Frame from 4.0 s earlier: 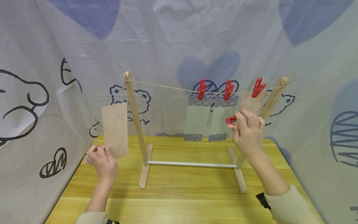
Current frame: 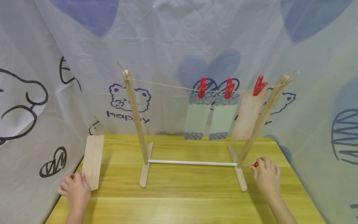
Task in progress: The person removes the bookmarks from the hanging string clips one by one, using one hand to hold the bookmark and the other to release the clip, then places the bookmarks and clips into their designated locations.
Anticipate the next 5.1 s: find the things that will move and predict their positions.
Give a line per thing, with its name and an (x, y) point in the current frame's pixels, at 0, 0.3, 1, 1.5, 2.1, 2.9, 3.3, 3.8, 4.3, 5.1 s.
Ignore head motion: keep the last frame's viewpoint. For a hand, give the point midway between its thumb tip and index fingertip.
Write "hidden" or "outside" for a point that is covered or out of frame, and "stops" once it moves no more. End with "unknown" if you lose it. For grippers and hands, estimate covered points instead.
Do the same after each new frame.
beige paper bookmark: (92, 163) (92, 165) (91, 168) (89, 171) (88, 178) (89, 181) stops
red plastic clip: (256, 165) (257, 169) (258, 178) (258, 183) (258, 186) (258, 187) (257, 187) stops
left hand: (86, 173) (85, 174) (84, 176) (82, 178) (79, 181) (79, 185) (79, 185) (79, 188) stops
right hand: (249, 161) (249, 164) (250, 172) (250, 177) (250, 179) (249, 180) stops

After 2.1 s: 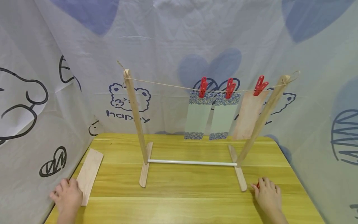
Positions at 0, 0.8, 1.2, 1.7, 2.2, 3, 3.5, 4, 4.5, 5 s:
left hand: (79, 181) (79, 185) (79, 185) (79, 187) (80, 188) (81, 189) (82, 188) (82, 189) (83, 186) (89, 177)

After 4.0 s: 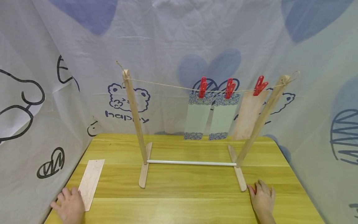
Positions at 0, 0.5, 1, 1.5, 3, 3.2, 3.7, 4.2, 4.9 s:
left hand: (81, 190) (82, 187) (88, 178) (97, 168) (134, 142) (139, 140) (150, 137) (157, 136) (167, 134)
right hand: (247, 182) (247, 180) (248, 174) (246, 164) (242, 133) (240, 131) (235, 121) (230, 112) (224, 100)

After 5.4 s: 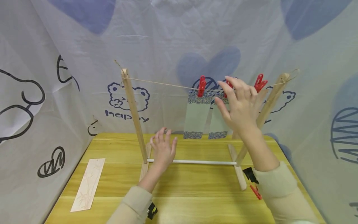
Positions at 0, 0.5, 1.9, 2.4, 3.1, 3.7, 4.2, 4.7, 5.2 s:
left hand: (173, 132) (178, 132) (186, 131) (186, 133) (185, 136) stops
right hand: (214, 92) (208, 88) (199, 83) (199, 82) (199, 82) (198, 83) (197, 84) (198, 83) (200, 81)

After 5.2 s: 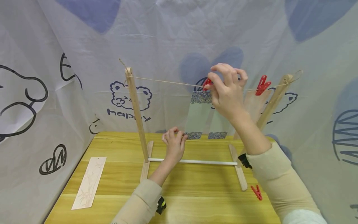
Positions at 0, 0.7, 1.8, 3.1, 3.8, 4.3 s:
pale green bookmark with blue patterned ends: (198, 115) (195, 116) (189, 120) (178, 127) (169, 130) (162, 132)
red plastic clip: (208, 84) (212, 84) (222, 96) (240, 109) (249, 114) (256, 117)
left hand: (185, 135) (182, 135) (176, 139) (166, 144) (159, 147) (154, 150)
right hand: (204, 81) (208, 82) (219, 94) (237, 108) (246, 113) (252, 117)

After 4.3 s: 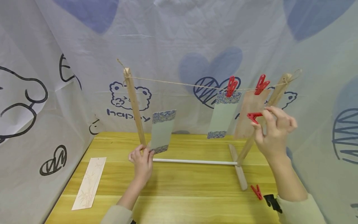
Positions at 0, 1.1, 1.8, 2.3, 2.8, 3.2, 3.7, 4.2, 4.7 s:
pale green bookmark with blue patterned ends: (162, 133) (148, 136) (141, 139) (136, 142) (130, 145) (127, 148) (120, 151) (113, 153) (110, 156)
red plastic clip: (255, 117) (261, 128) (266, 132) (271, 137) (274, 142) (275, 147) (276, 151) (277, 156) (277, 161)
left hand: (153, 150) (142, 153) (136, 157) (133, 160) (127, 164) (124, 167) (119, 170) (113, 173) (109, 175)
right hand: (251, 117) (258, 127) (263, 131) (268, 136) (271, 141) (271, 145) (271, 149) (271, 153) (270, 158)

